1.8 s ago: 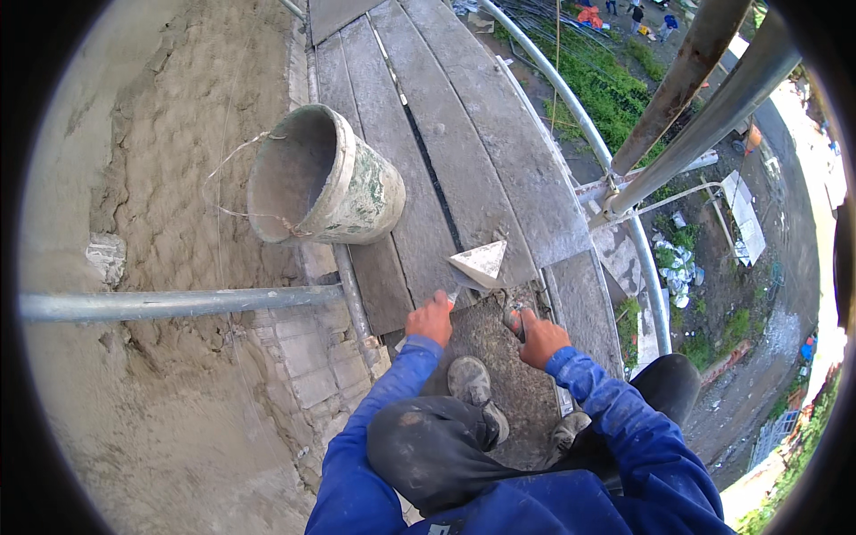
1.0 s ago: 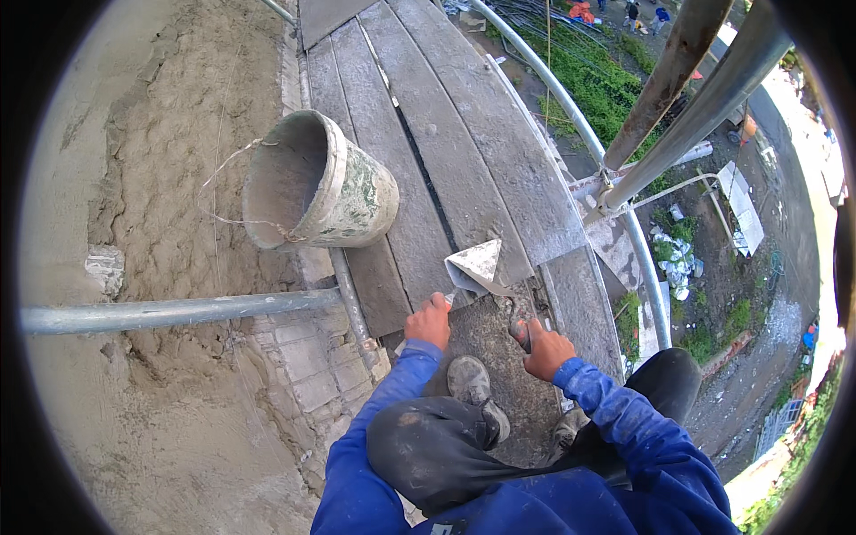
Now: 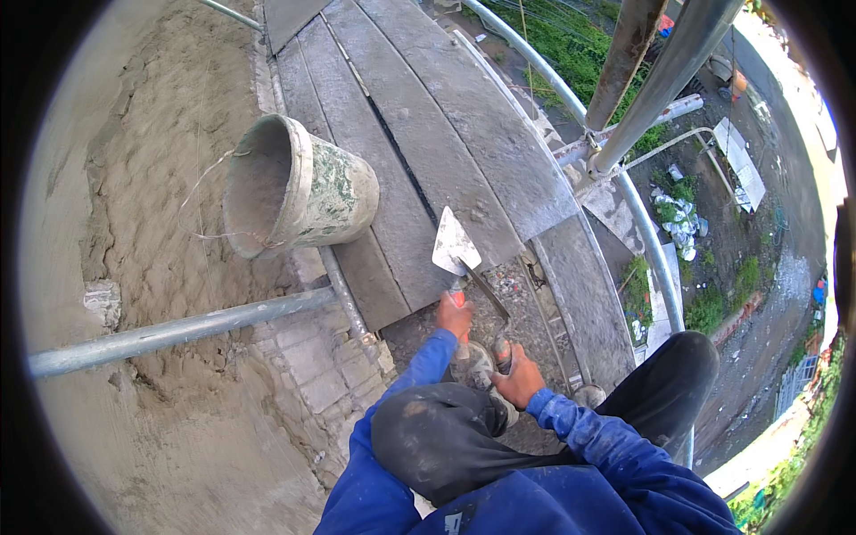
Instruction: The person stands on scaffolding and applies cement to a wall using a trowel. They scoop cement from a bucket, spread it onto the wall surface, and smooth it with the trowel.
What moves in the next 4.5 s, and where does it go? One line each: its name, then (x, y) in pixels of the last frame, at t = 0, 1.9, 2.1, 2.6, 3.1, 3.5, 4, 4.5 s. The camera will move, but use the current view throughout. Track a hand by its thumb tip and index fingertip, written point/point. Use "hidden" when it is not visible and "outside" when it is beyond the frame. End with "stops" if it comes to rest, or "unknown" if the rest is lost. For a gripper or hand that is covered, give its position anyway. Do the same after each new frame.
orange-handled trowel with shiny blade: (452, 250) (444, 264) (444, 258) (449, 257) (445, 262) (451, 256) (437, 255) (452, 272)
dark pointed trowel with gray handle: (495, 302) (480, 284) (482, 282) (476, 253) (472, 265) (472, 236) (457, 272) (506, 251)
left hand: (465, 304)/(451, 300) (454, 311)/(444, 307) (454, 307)/(444, 303) (460, 307)/(450, 303) (456, 313)/(447, 306) (460, 310)/(452, 303) (450, 316)/(442, 312) (448, 330)/(443, 323)
right hand: (489, 376)/(507, 351) (490, 353)/(498, 332) (492, 350)/(498, 326) (488, 327)/(495, 307) (491, 338)/(495, 314) (486, 301)/(492, 278) (495, 329)/(493, 303) (522, 320)/(532, 291)

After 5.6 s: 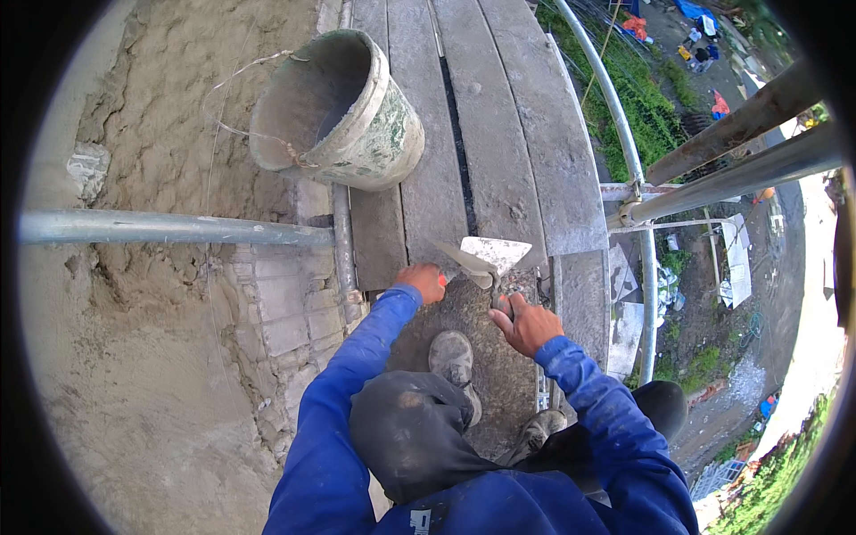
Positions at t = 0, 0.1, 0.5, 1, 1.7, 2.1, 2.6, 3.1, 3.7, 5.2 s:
dark pointed trowel with gray handle: (477, 269) (481, 270) (481, 240) (480, 254) (470, 258) (481, 234) (556, 236) (517, 285) (523, 282) (521, 204)
left hand: (436, 289)/(433, 278) (436, 288)/(433, 277) (442, 286)/(438, 275) (443, 284)/(440, 273) (439, 281)/(436, 270) (444, 280)/(442, 269) (449, 302)/(444, 285) (475, 283)/(477, 289) (480, 303)/(473, 293) (488, 302)/(483, 292)
right hand: (493, 313)/(513, 304) (494, 318)/(516, 311) (487, 291)/(508, 288) (485, 302)/(505, 299) (479, 309)/(499, 308) (484, 279)/(504, 283) (544, 281)/(552, 290) (514, 341)/(532, 340) (525, 338)/(542, 333) (522, 251)/(538, 250)

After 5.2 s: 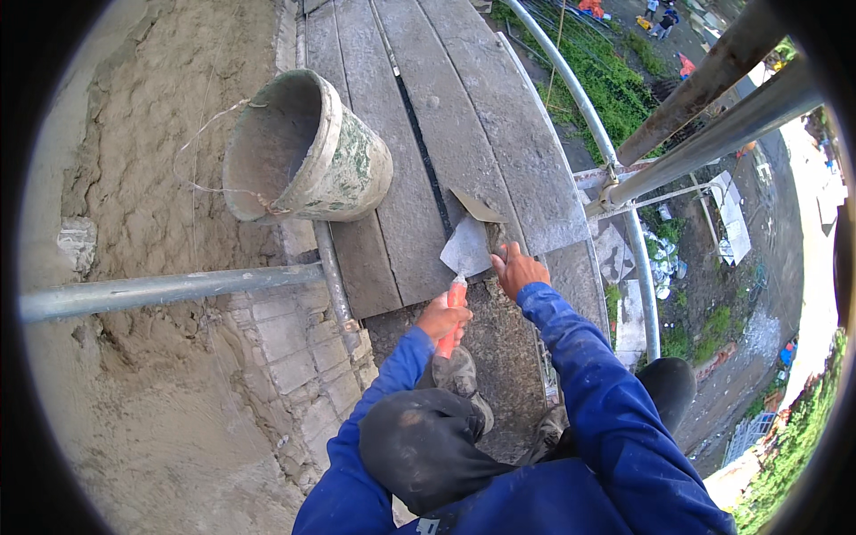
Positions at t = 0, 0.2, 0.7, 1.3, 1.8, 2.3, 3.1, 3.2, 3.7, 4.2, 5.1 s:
orange-handled trowel with shiny blade: (464, 254) (448, 262) (457, 245) (469, 256) (479, 257) (477, 273) (472, 274) (476, 257) (476, 272) (469, 267) (473, 261)
dark pointed trowel with gray handle: (486, 213) (483, 273) (476, 268) (490, 281) (504, 281) (501, 270) (486, 268) (503, 282) (489, 257) (508, 281) (512, 293)
left hand: (470, 315)/(465, 305) (460, 321)/(454, 312) (449, 317)/(443, 306) (428, 305)/(425, 291) (427, 289)/(426, 282) (427, 289)/(427, 278) (425, 290)/(424, 280) (427, 290)/(427, 281) (429, 289)/(429, 278) (428, 292)/(428, 283) (430, 296)/(427, 288)
right hand: (495, 258)/(512, 254) (496, 316)/(514, 308) (504, 311)/(519, 299) (514, 327)/(530, 315) (524, 328)/(541, 318) (522, 314)/(539, 305) (507, 316)/(525, 306) (519, 322)/(536, 314) (503, 303)/(521, 294) (528, 327)/(545, 320) (524, 338)/(543, 331)

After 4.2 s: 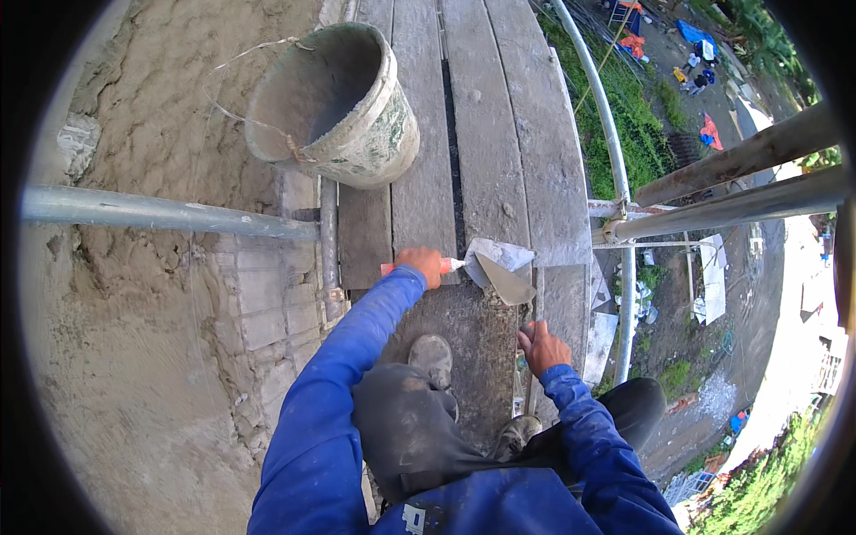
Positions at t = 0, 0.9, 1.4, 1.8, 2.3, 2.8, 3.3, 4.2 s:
orange-handled trowel with shiny blade: (476, 262) (481, 258) (478, 268) (479, 266) (482, 262) (482, 263) (493, 254) (480, 275)
dark pointed trowel with gray handle: (511, 286) (511, 298) (509, 276) (511, 283) (519, 272) (536, 279) (506, 281) (510, 274)
left hand: (431, 277)/(432, 267) (431, 281)/(430, 272) (435, 279)/(433, 270) (432, 279)/(431, 269) (433, 279)/(432, 269) (435, 287)/(428, 277) (443, 278)/(442, 263) (436, 262)/(443, 253)
right hand: (519, 334)/(537, 332) (512, 344)/(531, 342) (514, 322)/(532, 320) (513, 334)/(531, 332) (523, 322)/(539, 319) (528, 330)/(547, 332) (516, 326)/(534, 324) (526, 315)/(546, 310)

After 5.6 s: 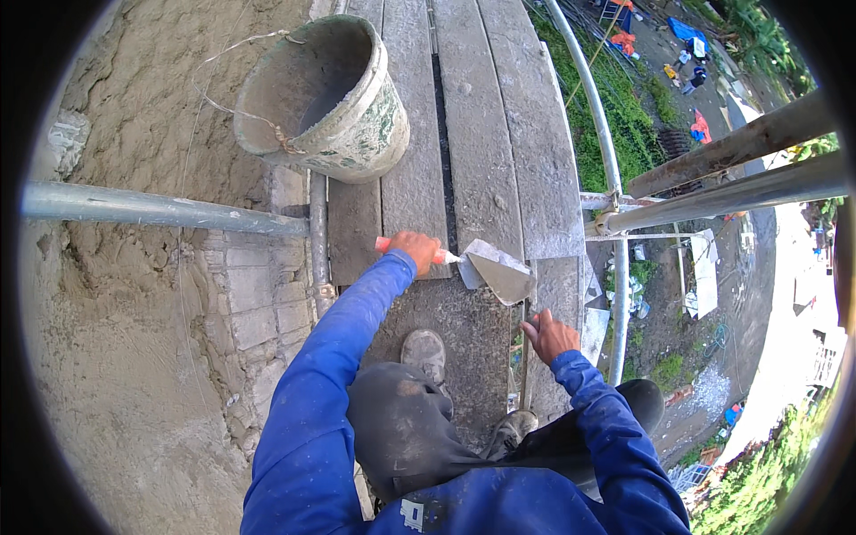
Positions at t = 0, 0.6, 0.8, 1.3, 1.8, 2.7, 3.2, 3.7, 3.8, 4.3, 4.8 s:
orange-handled trowel with shiny blade: (469, 267) (471, 271) (472, 268) (469, 238) (459, 223) (466, 225) (454, 223) (455, 223) stops
dark pointed trowel with gray handle: (508, 282) (507, 277) (510, 292) (523, 269) (492, 280) (502, 272) (495, 265) (492, 259) (495, 275) (493, 244) (500, 255)
left hand: (424, 258)/(429, 250) (423, 263)/(428, 254) (425, 267)/(428, 258) (444, 279)/(427, 264) (463, 265)/(468, 273) (471, 261)/(477, 268) (465, 261)/(471, 266) (462, 262)/(467, 271) stops
right hand: (522, 318)/(540, 315) (519, 328)/(536, 326) (519, 328)/(537, 326) (518, 317)/(525, 322) (485, 328)/(500, 330) (499, 321)/(516, 319) (499, 309)/(515, 307) (494, 308)/(511, 305) (497, 312)/(514, 309) (491, 296)/(509, 295) (500, 305)/(518, 301)

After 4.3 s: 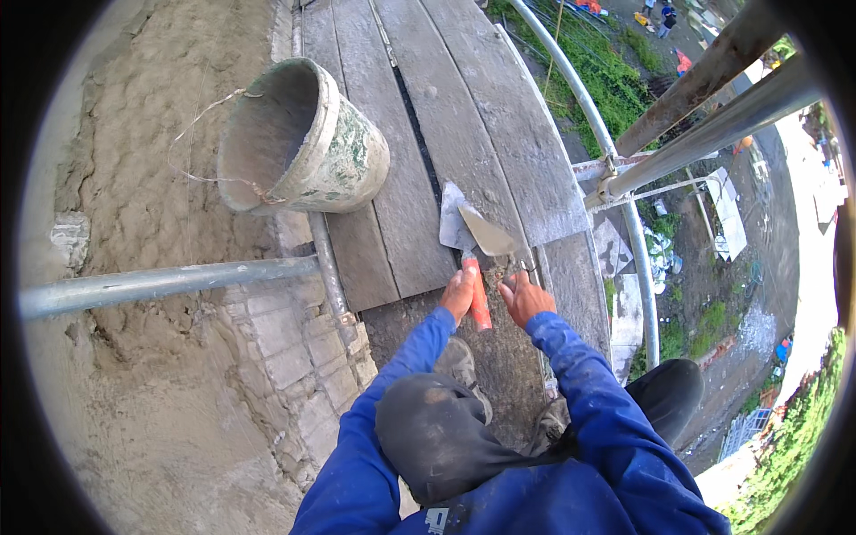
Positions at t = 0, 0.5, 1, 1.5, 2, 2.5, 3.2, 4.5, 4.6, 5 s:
orange-handled trowel with shiny blade: (457, 230) (459, 224) (457, 224) (468, 227) (486, 225) (483, 227) (480, 226) (512, 232) stops
dark pointed trowel with gray handle: (494, 239) (504, 249) (489, 254) (504, 248) (495, 247) (503, 253) (472, 220) (481, 218) (482, 227) (480, 217)
left hand: (470, 267)/(478, 276) (470, 266)/(478, 275) (462, 269)/(465, 275) (467, 276)/(452, 272) (460, 278)/(446, 259) (459, 278)/(445, 261) (456, 276)/(445, 262) (443, 264)/(444, 253) stops
right hand: (503, 292)/(522, 287) (515, 298)/(532, 291) (504, 296)/(523, 288) (501, 305)/(518, 291) (502, 299)/(517, 278) (503, 296)/(518, 279) (489, 279)/(506, 265) (506, 279)/(516, 259) (505, 279)/(516, 259) (498, 276)/(511, 260)

